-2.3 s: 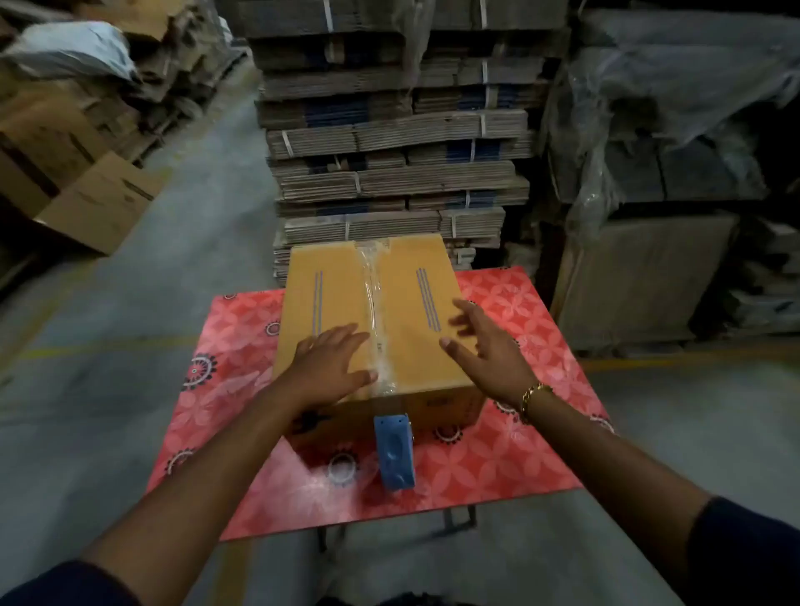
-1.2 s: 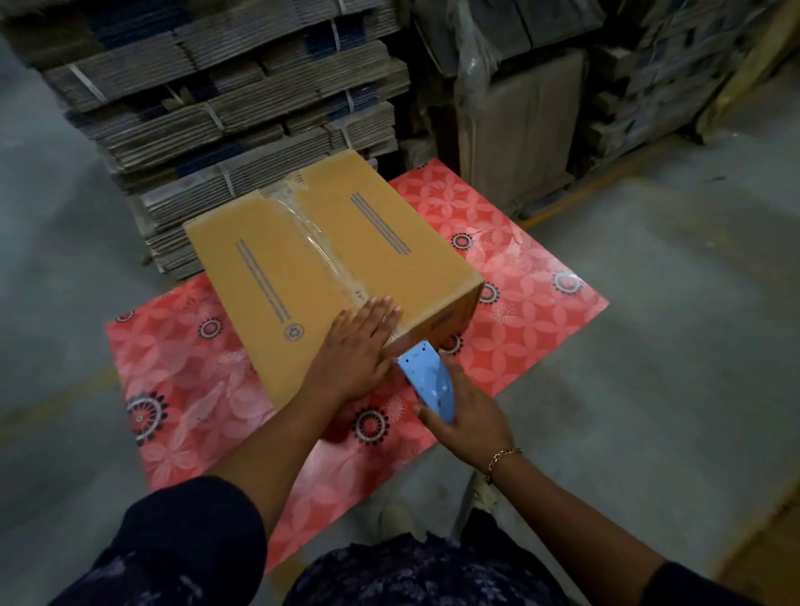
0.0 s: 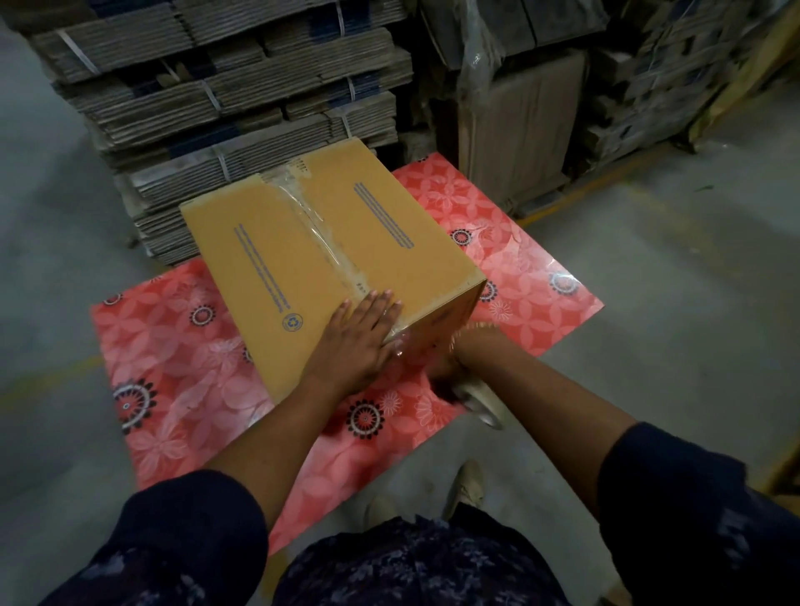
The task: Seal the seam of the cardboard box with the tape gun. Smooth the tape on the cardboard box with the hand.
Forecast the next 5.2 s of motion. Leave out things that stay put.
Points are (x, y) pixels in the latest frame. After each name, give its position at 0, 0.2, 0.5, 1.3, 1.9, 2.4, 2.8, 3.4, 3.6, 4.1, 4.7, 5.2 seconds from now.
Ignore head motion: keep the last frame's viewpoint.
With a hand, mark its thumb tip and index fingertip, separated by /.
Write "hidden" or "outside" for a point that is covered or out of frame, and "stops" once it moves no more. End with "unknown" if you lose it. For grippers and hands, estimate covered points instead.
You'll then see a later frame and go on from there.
blue tape gun with clear tape roll: (468, 392) (500, 408) (510, 322) (510, 304) (514, 310) stops
left hand: (396, 341)/(394, 304) (393, 340)/(394, 301) (389, 334)/(392, 293) (392, 331)/(394, 289) (393, 331)/(396, 290) (383, 338)/(403, 323) (383, 341)/(395, 331) (403, 345)/(386, 336) (402, 333)/(377, 323) (395, 330)/(372, 293) (396, 325)/(372, 292) (391, 332)/(370, 298)
right hand: (436, 386)/(438, 375) (477, 423)/(493, 392) (503, 345)/(518, 308) (513, 314)/(516, 284) (412, 324)/(416, 329) (417, 328)/(421, 335) (411, 325)/(415, 332) (412, 324)/(414, 334) (412, 325)/(414, 333) (436, 336)/(441, 332) (396, 326)/(385, 279) (402, 330)/(384, 281)

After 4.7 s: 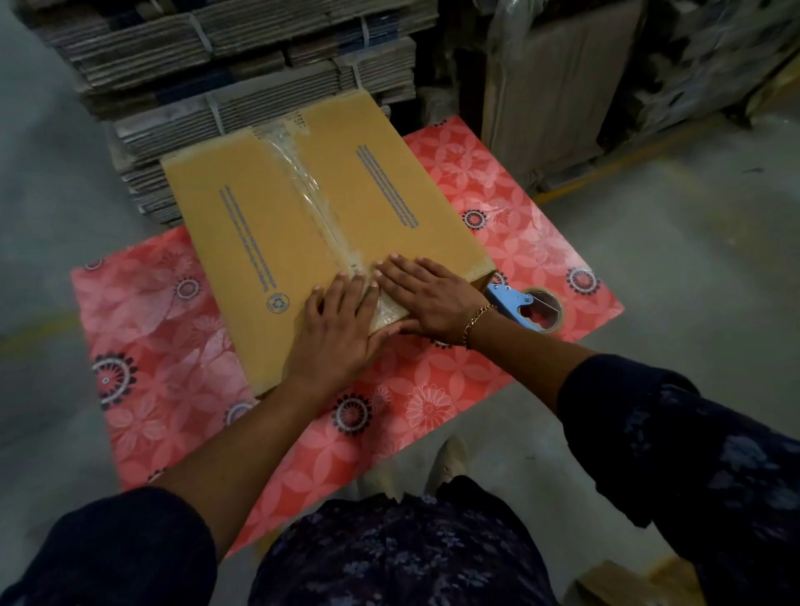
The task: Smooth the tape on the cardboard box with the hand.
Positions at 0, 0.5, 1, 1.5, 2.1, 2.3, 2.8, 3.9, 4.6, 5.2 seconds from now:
brown cardboard box: (322, 227) (322, 227) (322, 227) (332, 234) (239, 259) (236, 261) (235, 270) stops
blue tape gun with clear tape roll: (526, 309) (526, 309) (526, 309) (526, 309) (526, 309) (526, 309) (526, 309) (523, 313) (442, 236) (257, 204)
left hand: (389, 326)/(365, 285) (382, 333)/(363, 290) (374, 346)/(324, 302) (264, 346)/(258, 350) (156, 385)/(151, 383) (161, 372)/(123, 361) (296, 360)/(265, 321) (453, 380)/(440, 359) (410, 251)/(490, 277) (241, 200)/(291, 186)
right hand: (389, 327)/(381, 271) (396, 329)/(380, 273) (413, 309)/(405, 253) (446, 264)/(447, 247) (343, 286)/(363, 255) (344, 284)/(366, 236) (310, 352)/(289, 316) (529, 314)/(553, 306) (473, 196)/(460, 169) (361, 257)/(365, 277)

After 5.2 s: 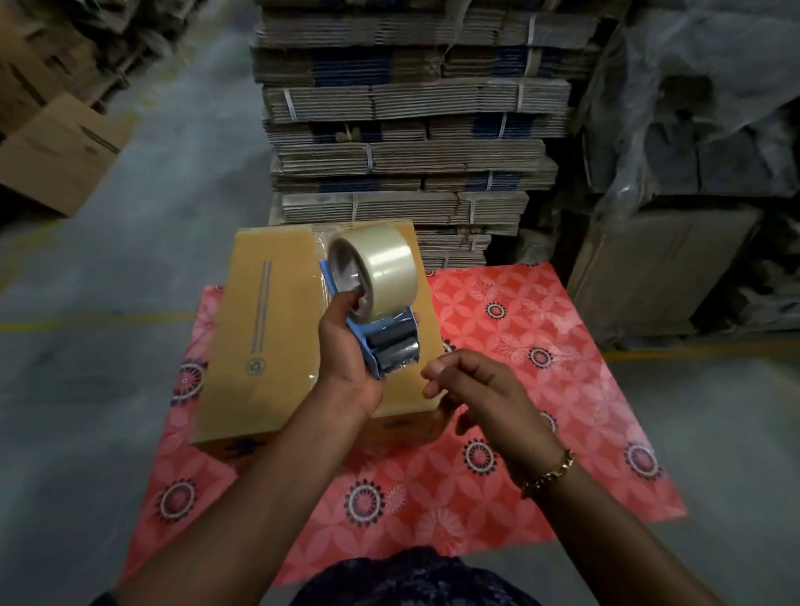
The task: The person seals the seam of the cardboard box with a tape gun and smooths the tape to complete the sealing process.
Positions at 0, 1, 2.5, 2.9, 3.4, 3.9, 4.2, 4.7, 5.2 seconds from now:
blue tape gun with clear tape roll: (372, 300) (381, 300) (413, 357) stops
left hand: (362, 293)/(401, 295) (370, 290)/(402, 296) (401, 421)/(404, 404) (407, 417)/(406, 415) (410, 421)/(406, 420) (409, 416)/(408, 420) (413, 413)/(408, 419) (416, 405)/(404, 413) (410, 396)/(414, 414)
right hand: (434, 367)/(431, 384) (416, 389)/(427, 408) (420, 422)/(424, 438) (451, 417)/(446, 421) (435, 421)/(434, 417) (443, 415)/(437, 419) (441, 409)/(436, 414) (423, 397)/(426, 412) (436, 398)/(440, 414)

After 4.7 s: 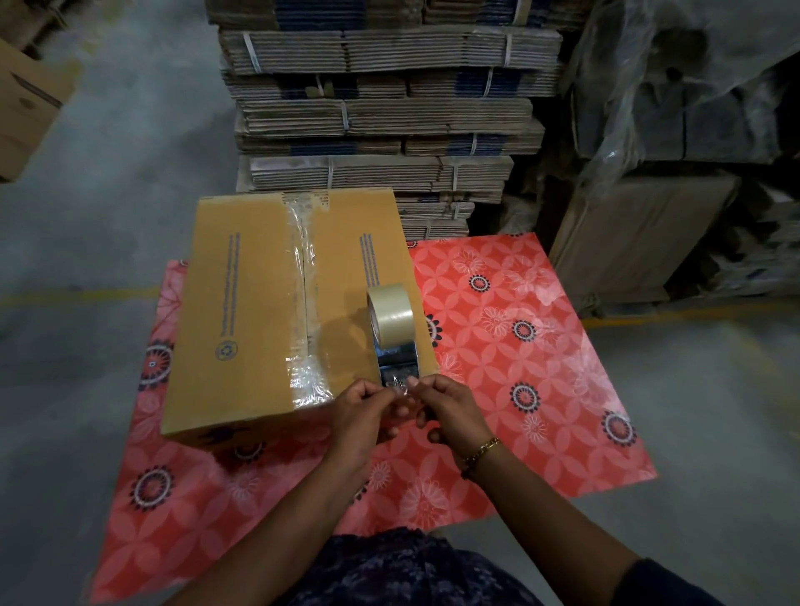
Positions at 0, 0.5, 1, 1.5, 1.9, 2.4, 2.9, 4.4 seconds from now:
blue tape gun with clear tape roll: (394, 334) (394, 334) (394, 334) (394, 334) (394, 334) (394, 337) (495, 343) (523, 328)
left hand: (399, 387)/(387, 396) (392, 379)/(396, 396) (412, 391)/(413, 409) (405, 397)/(412, 413) (405, 398)/(409, 425) (396, 433)/(394, 452) (454, 352)/(443, 350) (456, 343)/(441, 346)
right hand: (406, 379)/(409, 394) (420, 379)/(424, 396) (413, 383)/(420, 406) (424, 387)/(430, 411) (443, 389)/(451, 399) (393, 357)/(414, 339) (513, 357)/(509, 344) (548, 332)/(554, 332)

